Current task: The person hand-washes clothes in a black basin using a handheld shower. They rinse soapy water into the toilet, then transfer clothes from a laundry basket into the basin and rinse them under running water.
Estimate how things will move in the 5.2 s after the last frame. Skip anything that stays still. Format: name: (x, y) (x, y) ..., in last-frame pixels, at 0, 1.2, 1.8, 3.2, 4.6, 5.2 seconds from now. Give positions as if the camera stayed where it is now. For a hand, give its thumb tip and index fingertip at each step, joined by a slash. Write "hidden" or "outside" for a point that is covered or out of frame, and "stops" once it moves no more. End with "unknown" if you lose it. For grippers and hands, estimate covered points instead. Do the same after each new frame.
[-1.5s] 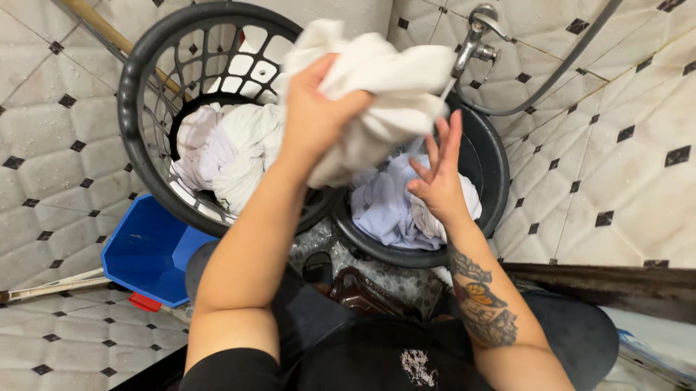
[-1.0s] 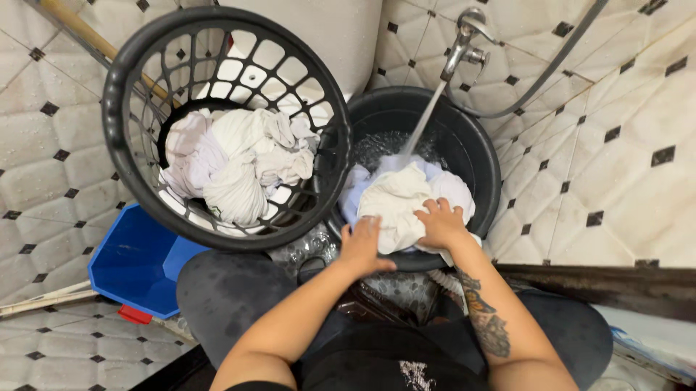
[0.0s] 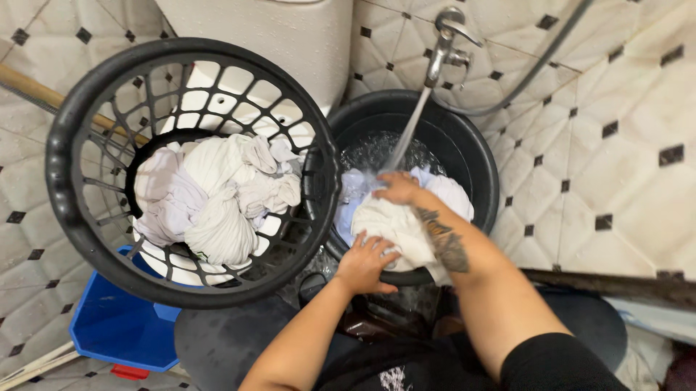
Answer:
off-white garment: (391, 230) (393, 224) (388, 252) stops
small white cloth: (270, 190) (270, 190) (270, 190) (276, 170) (319, 181) (349, 181)
left hand: (392, 291)/(395, 255) (391, 280)/(398, 262) (228, 156)/(221, 152) (302, 177)/(280, 134) (239, 178)/(224, 169) (334, 168)/(322, 153)
right hand: (375, 194)/(379, 179) (445, 232)/(428, 214) (365, 226)/(363, 212) (399, 255)/(383, 236) (344, 185)/(345, 173) (371, 166)/(375, 151)

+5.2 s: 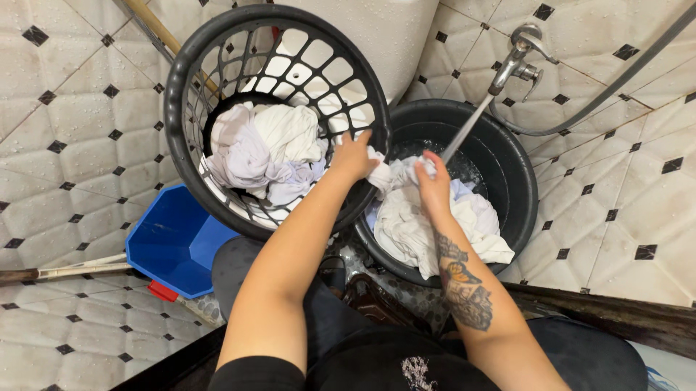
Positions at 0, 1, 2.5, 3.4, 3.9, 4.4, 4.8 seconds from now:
pale lilac garment: (245, 157) (408, 146) (402, 178) stops
large white garment: (289, 133) (289, 133) (499, 219) (501, 231) stops
white cloth with green print: hidden hidden (270, 159) (258, 161) (376, 88) (422, 225) (430, 252)
pale beige cloth: (231, 125) (231, 125) (231, 125) (231, 125) (231, 125) (231, 125) (234, 140)
left hand: (382, 160)/(374, 144) (409, 144)/(416, 127) (493, 250)/(492, 223) (304, 156)/(284, 146) (358, 76)/(325, 39) (307, 109)/(302, 98) (282, 140)/(257, 130)
right hand: (416, 166)/(423, 153) (423, 166)/(430, 128) (527, 234)/(537, 227) (432, 211)/(433, 205) (428, 192)/(442, 168) (397, 254)/(385, 227) (389, 245)/(388, 226)

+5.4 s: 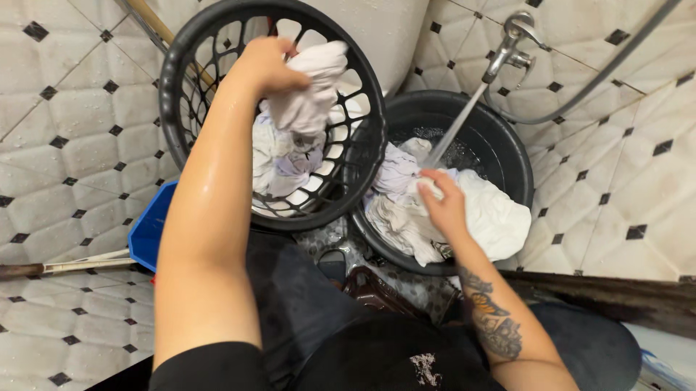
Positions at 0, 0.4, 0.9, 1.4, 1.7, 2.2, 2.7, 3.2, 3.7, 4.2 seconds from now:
pale beige cloth: (308, 87) (415, 207) (394, 209) (394, 209) (394, 209) (394, 209) (394, 209) (394, 209) (394, 209) hidden
cream white cloth: (270, 152) (270, 152) (270, 152) (278, 117) (454, 158) (432, 199) (434, 194) (434, 194) (434, 194) hidden
bunch of lavender and grey socks: (304, 147) (304, 147) (304, 147) (304, 147) (304, 147) (304, 147) (287, 130) (303, 107) (493, 114) (390, 158)
left hand: (301, 85)/(291, 63) (421, 190)/(425, 182) (285, 114)/(282, 97) (272, 102)/(262, 85) (412, 149)/(425, 113) (383, 170)/(399, 164) (303, 160)/(281, 140) (289, 102)/(290, 88) (447, 105)/(464, 98) (394, 192)/(378, 161)
right hand: (421, 184)/(422, 173) (424, 196)/(426, 175) (391, 233)/(388, 199) (414, 194)/(415, 181) (455, 186)/(496, 143) (445, 228)/(444, 205) (417, 214)/(415, 205) (416, 211)/(414, 203) (530, 135)/(526, 109) (374, 179)/(380, 165)

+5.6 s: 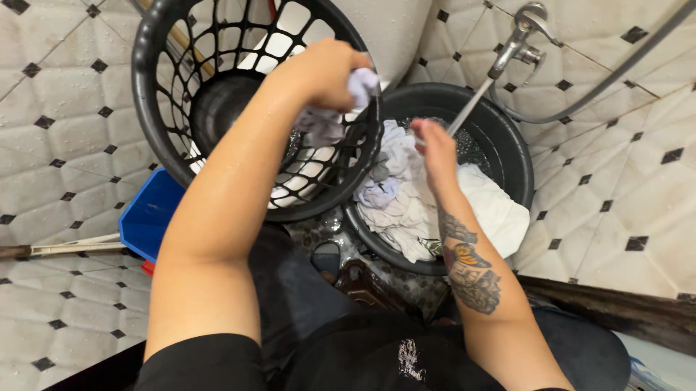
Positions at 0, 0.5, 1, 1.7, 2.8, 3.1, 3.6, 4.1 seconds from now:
black perforated laundry basket: (257, 103) (257, 103) (257, 103) (257, 103) (257, 103) (257, 103) (275, 110) (319, 84)
small bunch of lavender socks: (339, 106) (397, 165) (390, 149) stops
left hand: (349, 106)/(365, 81) (404, 190)/(389, 163) (435, 131)/(439, 135) (428, 90)/(435, 88) (430, 136)/(439, 140) (435, 101)/(447, 104) (181, 123)/(126, 102) (279, 211)/(288, 163)
right hand: (426, 125)/(415, 123) (398, 188)/(399, 166) (449, 139)/(438, 134) (454, 96)/(439, 93) (451, 147)/(440, 142) (466, 105)/(450, 99) (367, 93)/(387, 63) (376, 153)/(387, 141)

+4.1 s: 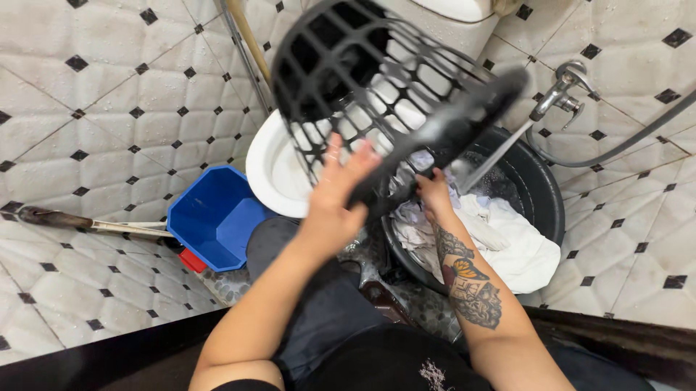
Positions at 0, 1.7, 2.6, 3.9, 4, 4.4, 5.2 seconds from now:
black perforated laundry basket: (386, 103) hidden (279, 118) stops
right hand: (415, 174)/(425, 164) (545, 217)/(553, 213) (537, 242)/(561, 219) (465, 208)/(458, 203) (462, 206)/(453, 202) (438, 208)/(437, 208) (456, 222)/(456, 215)

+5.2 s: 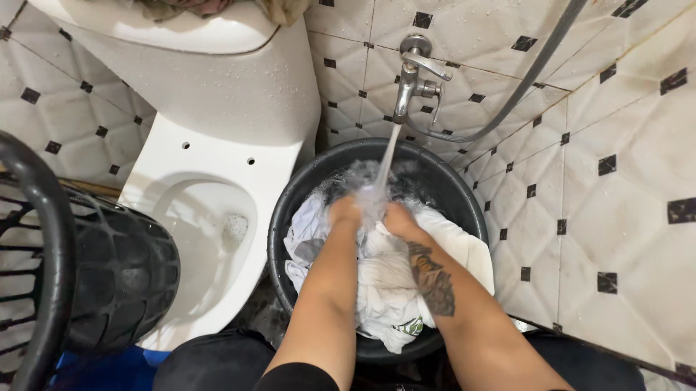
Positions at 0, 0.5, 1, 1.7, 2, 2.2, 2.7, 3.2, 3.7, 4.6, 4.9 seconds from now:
black perforated laundry basket: (74, 266) (74, 266) (74, 266) (74, 266) (74, 266) (74, 266) (74, 266) (74, 266) (74, 266) (127, 218) (123, 218)
lavender ankle sock with logo: (371, 206) (357, 178) (379, 173) (355, 183) (360, 184) (368, 215) (413, 171) (407, 173) (135, 117) (135, 222) (135, 222)
lavender ankle sock with logo: hidden hidden hidden hidden hidden hidden hidden hidden hidden (342, 232) (377, 182)
left hand: (361, 204)/(353, 195) (346, 164)/(355, 166) (370, 176)/(374, 170) (365, 176)/(371, 182) (364, 171)/(367, 171) (362, 200)/(357, 189) (397, 203)/(392, 182) (409, 159)/(412, 165) (45, 205)/outside (288, 257)/(275, 216) (353, 197)/(346, 178)
right hand: (391, 210)/(389, 201) (374, 173)/(371, 178) (384, 172)/(382, 177) (357, 175)/(356, 182) (374, 174)/(372, 178) (382, 192)/(392, 187) (430, 163)/(426, 159) (413, 178)/(405, 180) (197, 127)/(173, 102) (339, 222)/(349, 216) (393, 170)/(399, 166)

